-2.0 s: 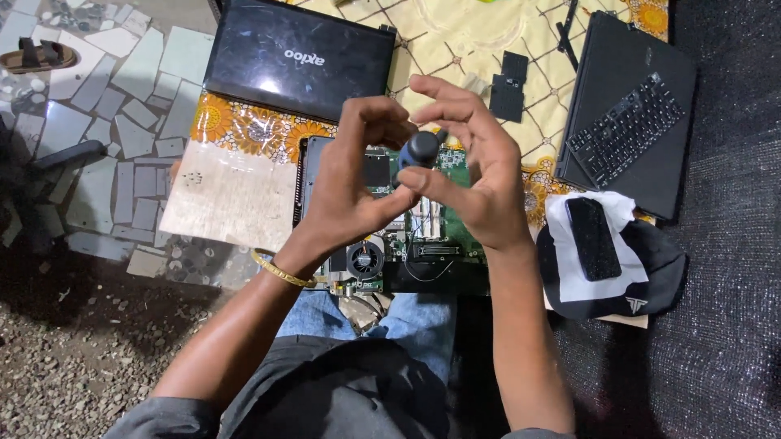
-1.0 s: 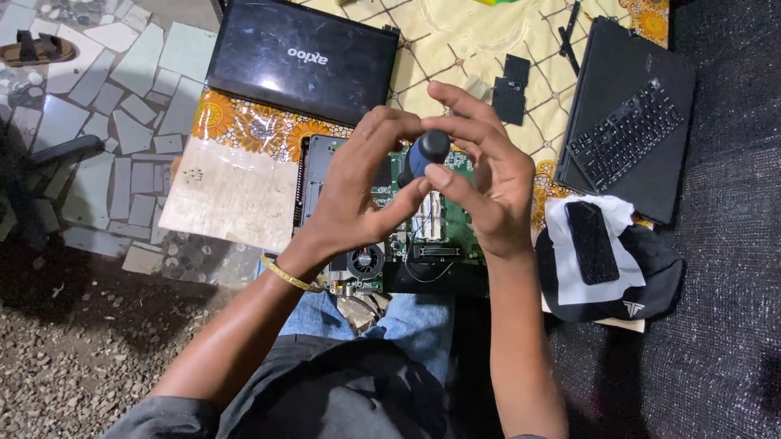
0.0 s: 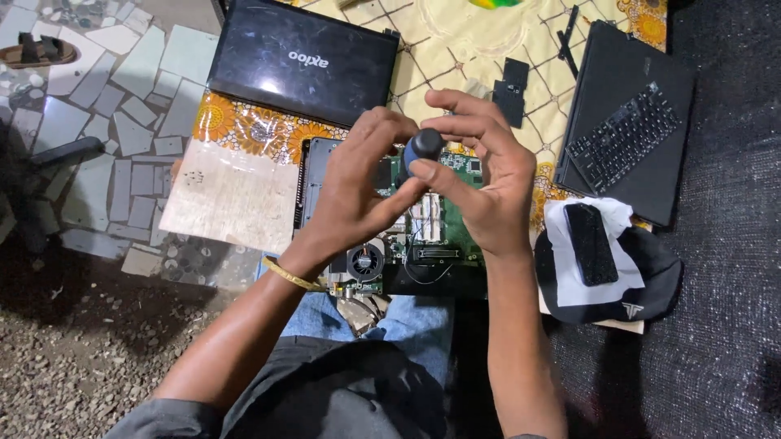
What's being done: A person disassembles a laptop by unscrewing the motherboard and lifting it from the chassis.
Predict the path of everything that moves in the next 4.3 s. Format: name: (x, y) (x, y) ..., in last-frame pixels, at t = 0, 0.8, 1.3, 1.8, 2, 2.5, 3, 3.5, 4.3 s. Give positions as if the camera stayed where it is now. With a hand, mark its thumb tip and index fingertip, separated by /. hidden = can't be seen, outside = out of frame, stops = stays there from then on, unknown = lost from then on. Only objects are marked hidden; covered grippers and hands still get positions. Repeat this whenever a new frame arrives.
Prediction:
blue-handled screwdriver: (419, 154) (427, 149) (212, 119) (273, 193) stops
green motherboard with fan: (421, 227) (421, 227) (421, 227) (421, 227) (421, 227) (411, 220) (390, 248) (417, 241) (419, 237)
left hand: (427, 174)/(421, 148) (431, 176)/(423, 151) (228, 129)/(221, 128) (279, 190)/(268, 177) (271, 193)/(263, 185) (315, 284)/(302, 249) (309, 279)/(319, 256) (329, 219)/(356, 214) (333, 229)/(318, 197)
right hand: (418, 165)/(426, 129) (414, 155)/(425, 120) (560, 310)/(547, 305) (532, 343)/(521, 343) (535, 295)/(539, 286) (515, 252)/(514, 242) (512, 234)/(498, 247) (555, 208)/(536, 221) (516, 239)/(498, 249)

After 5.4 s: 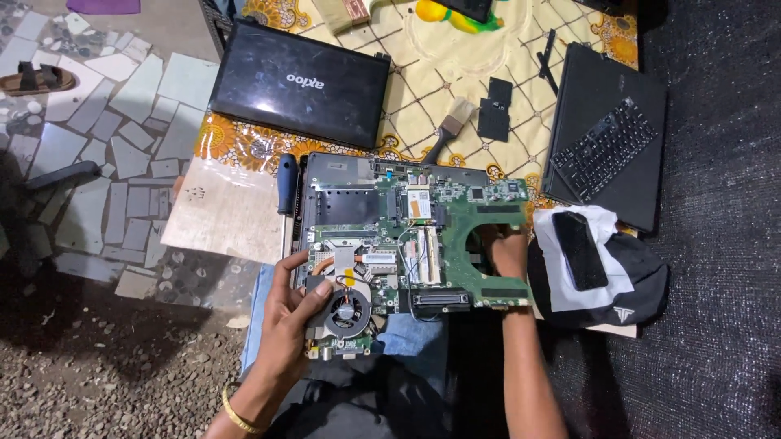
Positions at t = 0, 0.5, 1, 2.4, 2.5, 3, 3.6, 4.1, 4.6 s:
green motherboard with fan: (410, 259) (394, 257) (402, 294) (381, 271) (379, 268) (363, 266) (357, 261) (350, 241) (356, 255)
grey laptop top case assembly: (397, 173) (400, 173) (406, 195) (556, 122) (563, 117) (603, 119) (597, 148) (596, 178) (637, 145)
left hand: (328, 287)/(311, 253) (301, 296)/(287, 263) (305, 324)/(295, 287) (276, 330)/(264, 285) (272, 328)/(263, 287) (262, 331)/(247, 287) (264, 313)/(250, 283) (280, 296)/(251, 265) (269, 289)/(240, 248)
right hand: (490, 228)/(490, 211) (499, 235)/(493, 210) (510, 202)/(495, 195) (637, 165)/(711, 136) (647, 165)/(727, 135) (681, 167)/(767, 155) (645, 182)/(711, 169) (673, 220)/(739, 207) (751, 184)/outside

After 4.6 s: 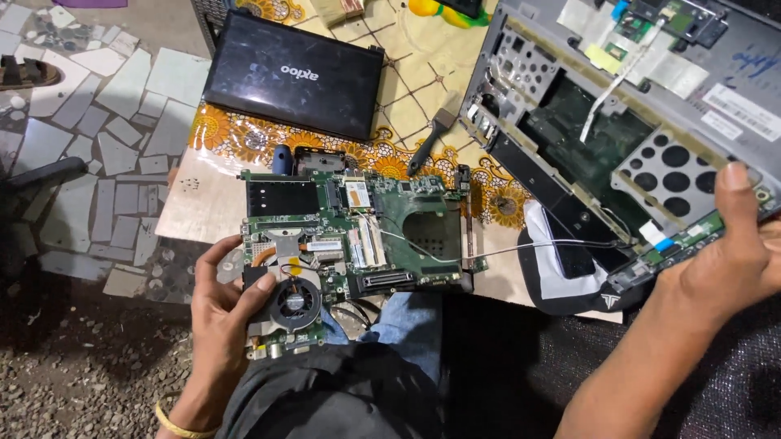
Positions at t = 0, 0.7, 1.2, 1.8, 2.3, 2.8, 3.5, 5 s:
green motherboard with fan: (351, 246) (370, 290) (375, 278) (364, 274) (368, 275) (366, 266) (373, 256) (379, 227)
grey laptop top case assembly: (622, 122) (567, 64) (432, 31) (352, 57) (337, 81) (329, 78) stops
left hand: (267, 277)/(237, 237) (273, 296)/(285, 289) (286, 292)/(295, 285) (279, 295)/(290, 289) (282, 295)/(293, 290) (272, 285)/(291, 274) (294, 290)/(299, 246) (321, 192)/(308, 226)
right hand: (729, 168)/(779, 169) (645, 111)/(718, 87) (518, 34)/outside (429, 44)/(448, 30) (408, 63)/(415, 59) (453, 129)/(456, 114) (457, 273)/(448, 257) (440, 251)/(444, 250)

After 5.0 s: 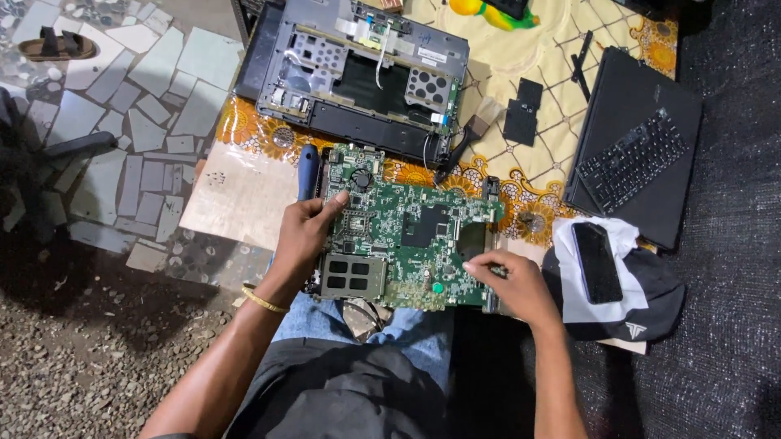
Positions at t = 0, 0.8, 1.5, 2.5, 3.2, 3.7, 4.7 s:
left hand: (347, 197)/(331, 231) (331, 228)/(312, 204) (326, 241)/(311, 213) (324, 289)/(307, 259) (382, 297)/(388, 290) (378, 300)/(389, 292) (434, 218)/(422, 189)
right hand: (463, 267)/(466, 265) (451, 260)/(467, 285) (444, 245)/(464, 267) (440, 252)/(451, 269) (440, 251)/(453, 267) (425, 286)/(441, 254) (469, 199)/(472, 186)

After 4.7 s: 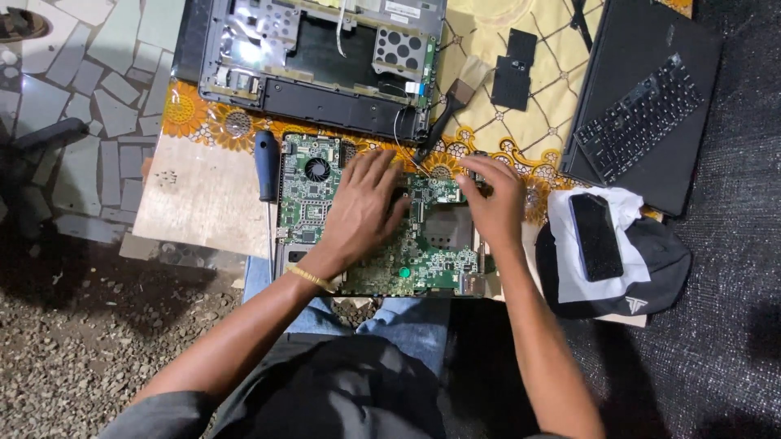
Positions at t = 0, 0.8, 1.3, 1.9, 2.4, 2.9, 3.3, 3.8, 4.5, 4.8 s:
left hand: (414, 204)/(401, 171) (414, 196)/(414, 186) (414, 196)/(416, 190) (419, 198)/(414, 185) (426, 192)/(428, 185) (433, 181)/(424, 183) (430, 180)/(420, 182) (431, 180)/(419, 184) (427, 189)/(415, 191) (410, 231)/(411, 206)
right hand: (453, 180)/(456, 165) (422, 162)/(421, 158) (440, 176)/(434, 167) (436, 170)/(437, 159) (450, 209)/(447, 177) (456, 222)/(453, 185) (452, 225)/(452, 189) (453, 225)/(453, 191) (451, 225)/(447, 193) (445, 210)/(440, 191)

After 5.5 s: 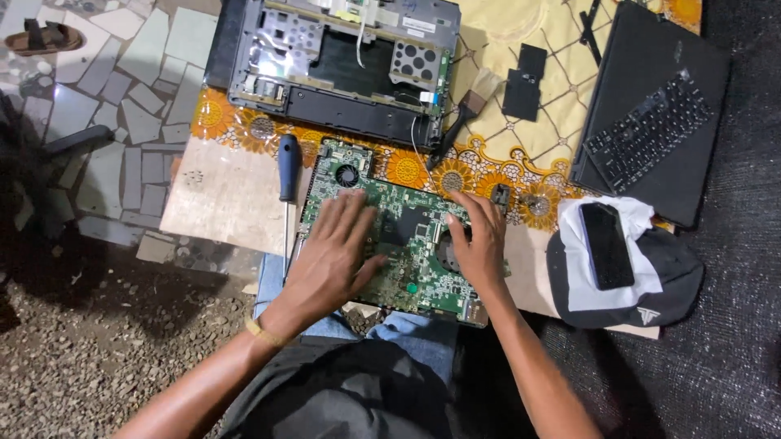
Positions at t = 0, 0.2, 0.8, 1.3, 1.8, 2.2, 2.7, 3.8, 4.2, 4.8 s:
left hand: (390, 262)/(378, 212) (371, 274)/(344, 216) (360, 314)/(334, 264) (343, 326)/(319, 279) (319, 296)/(314, 272) (322, 297)/(315, 272) (362, 302)/(384, 289) (374, 296)/(393, 290) (373, 297)/(393, 289) (384, 304)/(393, 288)
right hand: (451, 213)/(451, 192) (450, 215)/(450, 195) (337, 228)/(342, 195) (309, 241)/(323, 184) (353, 322)/(349, 341) (426, 308)/(427, 324) (435, 306)/(432, 325) (491, 319)/(441, 312) (426, 310)/(410, 305) (417, 305)/(404, 304)

